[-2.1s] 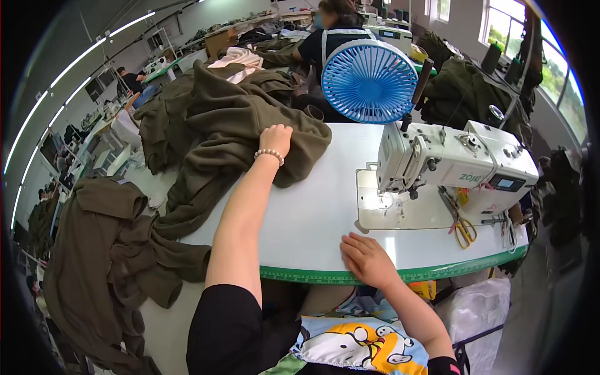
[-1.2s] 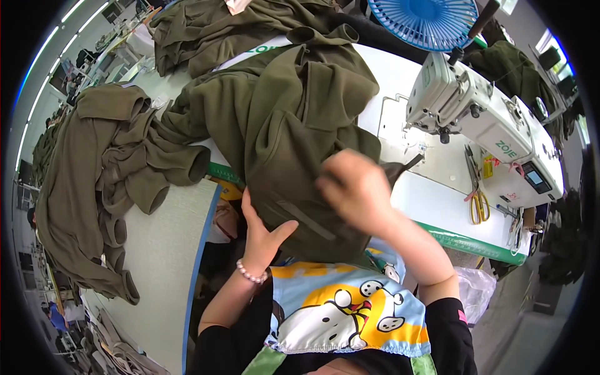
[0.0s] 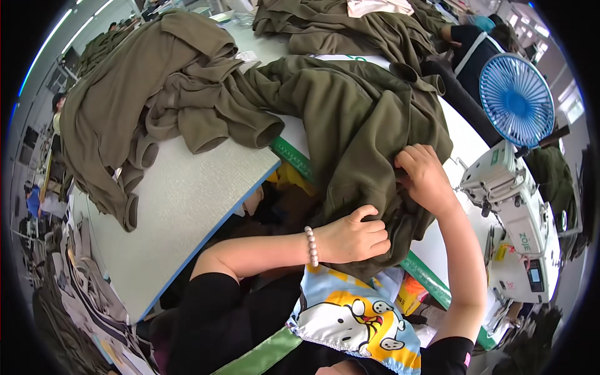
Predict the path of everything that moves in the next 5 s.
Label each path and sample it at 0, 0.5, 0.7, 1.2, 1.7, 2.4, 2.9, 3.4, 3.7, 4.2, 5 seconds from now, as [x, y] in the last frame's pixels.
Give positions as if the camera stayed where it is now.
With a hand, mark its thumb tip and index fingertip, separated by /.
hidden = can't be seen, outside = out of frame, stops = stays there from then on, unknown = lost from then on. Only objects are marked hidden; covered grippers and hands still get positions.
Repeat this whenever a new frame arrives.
olive green fleece jacket: [361, 141] [288, 141] [318, 139] [341, 149] [327, 151] [352, 142] [355, 92] [346, 103] [348, 99] [352, 88] [334, 81]
left hand: [374, 247]/[379, 244] [182, 74]/[177, 62] [213, 81]/[212, 67] [214, 109]/[224, 102] [284, 233]/[296, 197] [284, 172]/[292, 158] outside [331, 148]/[337, 105] [348, 135]/[358, 110] [302, 83]/[306, 62] [130, 119]/[130, 97]
right hand: [410, 179]/[400, 163] [433, 142]/[426, 125] [423, 162]/[421, 147] [398, 178]/[403, 160] [401, 192]/[395, 168] [427, 111]/[433, 80] [431, 113]/[441, 75] [447, 103]/[443, 77] outside unknown

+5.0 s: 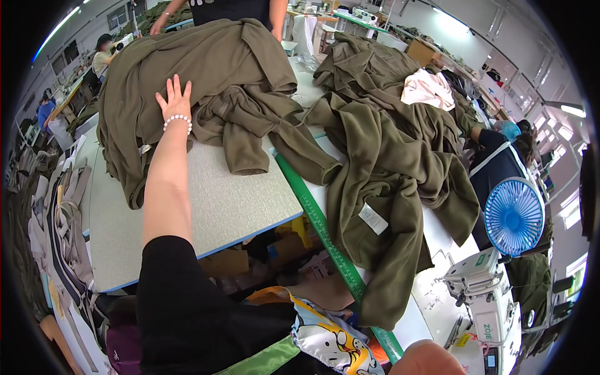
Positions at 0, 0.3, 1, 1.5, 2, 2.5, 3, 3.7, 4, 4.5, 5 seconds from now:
olive green fleece jacket: [394, 178] [394, 178] [393, 191] [393, 197] [359, 181] [341, 138] [338, 170] [362, 164] [384, 154] [364, 154] [371, 162]
left hand: [179, 104]/[188, 83] [179, 105]/[193, 70] [268, 127]/[274, 112] [381, 244]/[380, 221] [290, 172]/[318, 146] [196, 45]/[216, 23] [241, 103]/[239, 93] [323, 222]/[336, 215] [324, 107]/[319, 117] [279, 90]/[289, 90] [381, 195]/[390, 185]
right hand: outside [403, 331]/[410, 359] [399, 274]/[421, 251] [353, 285]/[383, 259] [388, 213]/[402, 199] [446, 152]/[458, 141] [424, 162]/[437, 152] [448, 159]/[444, 154] [484, 168]/[478, 164] [443, 194]/[427, 183] [438, 213]/[425, 199]

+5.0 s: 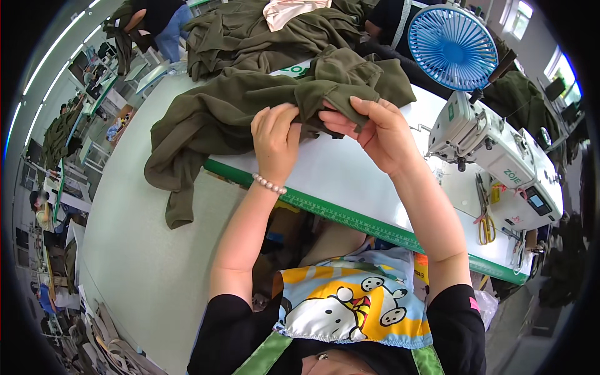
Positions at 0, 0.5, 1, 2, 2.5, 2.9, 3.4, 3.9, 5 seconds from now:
olive green fleece jacket: [267, 103] [269, 113] [270, 113] [266, 125] [298, 126] [330, 145] [330, 157] [323, 148] [316, 147]
left hand: [298, 123]/[296, 109] [288, 151]/[292, 141] [287, 160]/[294, 148] [302, 162]/[301, 154] [348, 161]/[346, 159] [379, 202]/[375, 191] [369, 216]/[359, 207] [367, 210]/[367, 204] [364, 194]/[364, 194]
right hand: [360, 96]/[338, 93] [328, 128]/[324, 99] [327, 134]/[327, 134] [335, 130]/[333, 129] [379, 168]/[376, 163] [407, 202]/[410, 196] [393, 209]/[397, 203] [387, 203]/[388, 197] [383, 200]/[381, 197]

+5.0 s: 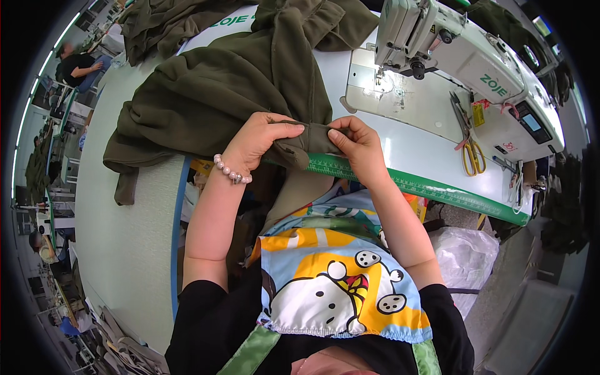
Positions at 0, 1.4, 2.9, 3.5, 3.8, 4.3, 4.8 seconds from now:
olive green fleece jacket: [234, 89] [239, 90] [233, 100] [239, 101] [261, 95] [261, 94] [235, 106]
left hand: [301, 128]/[304, 129] [303, 139]/[305, 136] [273, 158]/[264, 149] [275, 165]/[268, 167] [261, 173]/[257, 173] [270, 172]/[267, 172] [280, 173]/[271, 170]
right hand: [330, 132]/[329, 130] [323, 137]/[320, 123] [325, 134]/[321, 135] [305, 161]/[300, 142] [279, 176]/[277, 164] [280, 171]/[284, 165] [292, 169]/[291, 155]

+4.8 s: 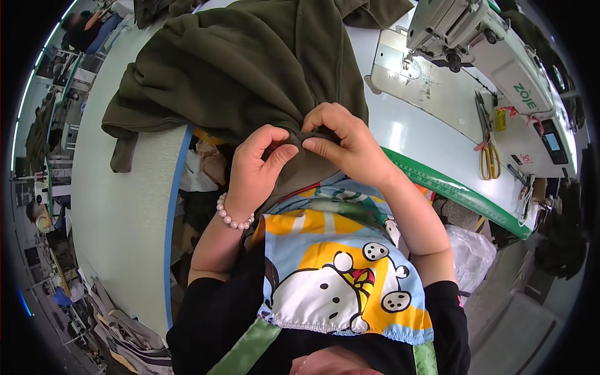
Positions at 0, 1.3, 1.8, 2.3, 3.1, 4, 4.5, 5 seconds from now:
olive green fleece jacket: [253, 70] [255, 78] [257, 78] [263, 74] [263, 73] [242, 78] stops
small dark thread snips: [482, 107] [482, 107] [482, 107] [482, 107] [483, 107] [301, 156] [307, 144] [305, 144]
right hand: [309, 145]/[310, 129] [328, 153]/[327, 142] [313, 152]/[318, 144] [320, 146]/[323, 136] [483, 114]/[489, 111] [315, 162]/[308, 154] [326, 141]/[319, 151] [324, 142]/[319, 152]

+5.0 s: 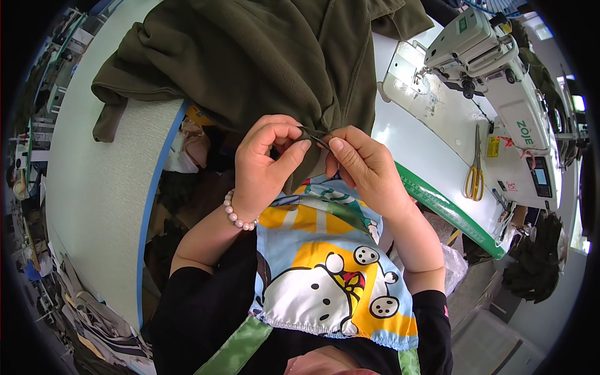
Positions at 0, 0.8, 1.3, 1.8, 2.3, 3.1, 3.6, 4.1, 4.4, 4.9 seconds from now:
small dark thread snips: [318, 140] [318, 144] [317, 144] [316, 141] [335, 148] [333, 117] [309, 138] stops
right hand: [335, 140]/[325, 149] [332, 147]/[324, 149] [334, 144]/[323, 151] [331, 142]/[325, 154] [324, 148]/[325, 137] [320, 128]/[328, 113] [324, 138]/[314, 139] [331, 132]/[317, 140] stops

